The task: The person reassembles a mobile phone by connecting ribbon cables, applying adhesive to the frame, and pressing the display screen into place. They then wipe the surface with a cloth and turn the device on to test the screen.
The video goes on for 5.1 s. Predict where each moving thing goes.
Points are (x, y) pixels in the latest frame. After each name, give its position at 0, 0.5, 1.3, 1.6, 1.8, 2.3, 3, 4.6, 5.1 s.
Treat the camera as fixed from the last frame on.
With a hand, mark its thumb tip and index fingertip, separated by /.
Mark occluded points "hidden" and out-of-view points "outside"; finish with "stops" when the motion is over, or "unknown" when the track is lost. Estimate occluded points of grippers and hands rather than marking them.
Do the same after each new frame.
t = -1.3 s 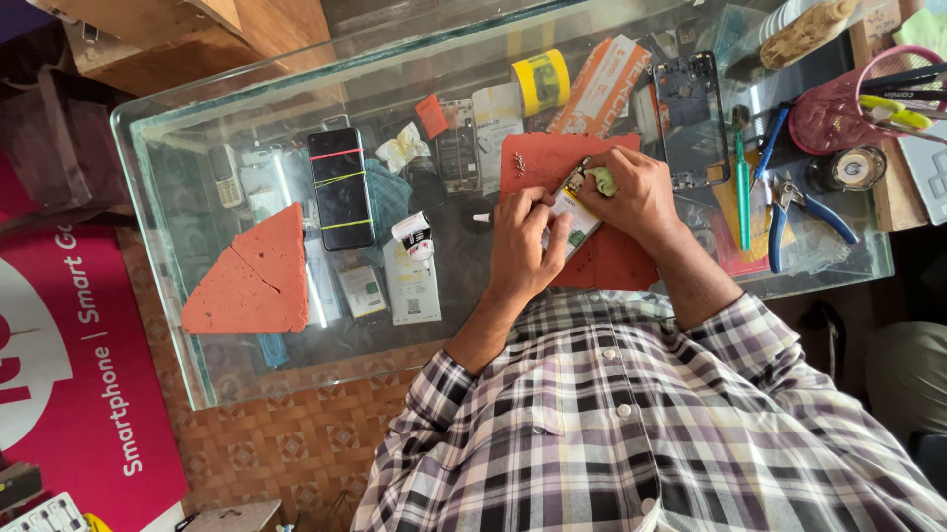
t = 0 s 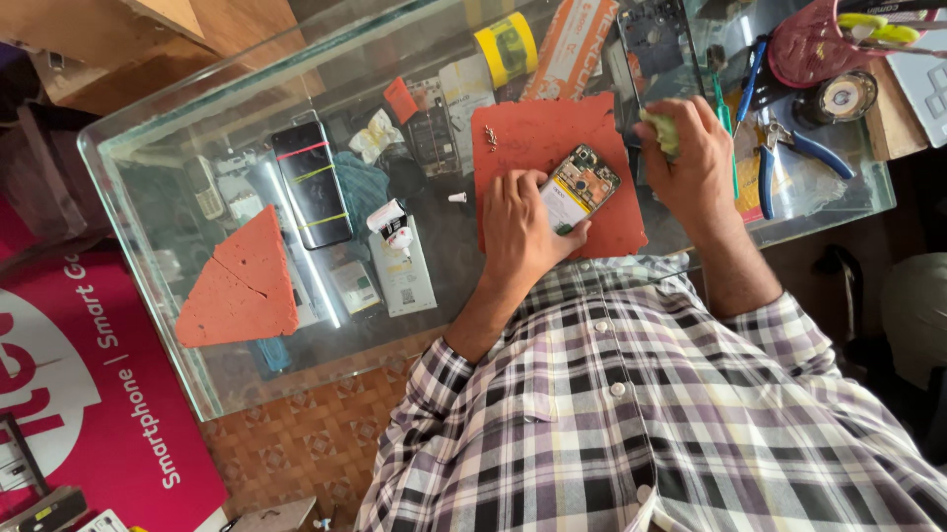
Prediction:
opened phone with exposed battery: (576, 191) (576, 181) (634, 169) (632, 166) (635, 169) (639, 169) (635, 172) outside hidden
light green cloth: (661, 132) (726, 127) stops
left hand: (583, 223)/(541, 181) (584, 189)/(567, 161) (601, 186)/(601, 142) (599, 187)/(600, 142) (600, 189)/(601, 144) (599, 190)/(602, 143) (602, 192)/(607, 146) (566, 206)/(589, 206) (562, 208)/(579, 212)
right hand: (638, 119)/(650, 100) (613, 210)/(603, 178) (675, 195)/(655, 167) (681, 192)/(657, 166) (681, 192)/(658, 167) (688, 197)/(662, 171) (686, 198)/(660, 177) outside unknown

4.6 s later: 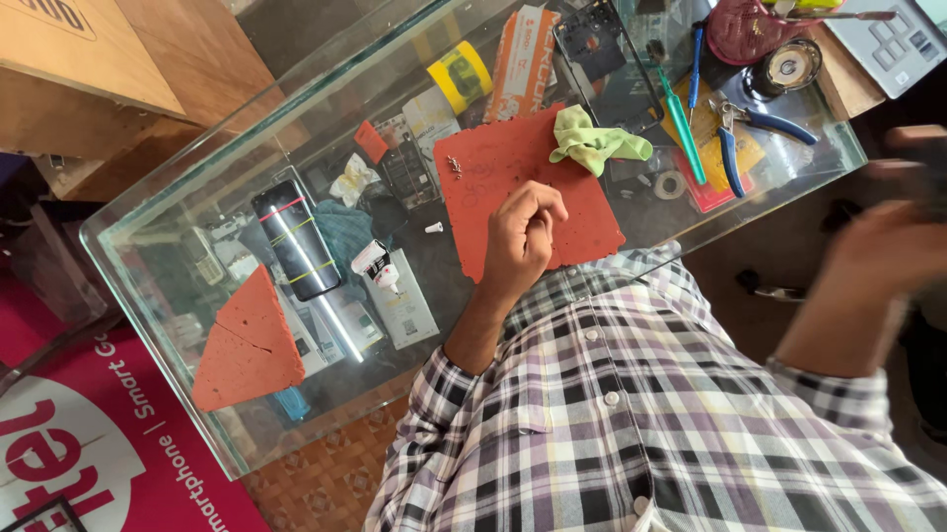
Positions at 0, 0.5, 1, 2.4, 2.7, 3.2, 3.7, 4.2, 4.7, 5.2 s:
light green cloth: (595, 143) (595, 143) (595, 143) (522, 134) (495, 247) (501, 240) (504, 243) (519, 251) (512, 262) (506, 279)
black phone housing frame: (610, 71) (610, 71) (610, 71) (589, 58) (554, 109) (535, 146) (538, 141) (549, 147) (569, 144) (599, 115)
left hand: (534, 221)/(556, 218) (534, 221)/(550, 223) (534, 221)/(550, 219) (587, 210)/(580, 159) (515, 203)/(512, 225) (558, 210)/(532, 179) (556, 209)/(534, 164) (556, 211)/(547, 176) (557, 219)/(551, 178) (587, 277)/(565, 217)

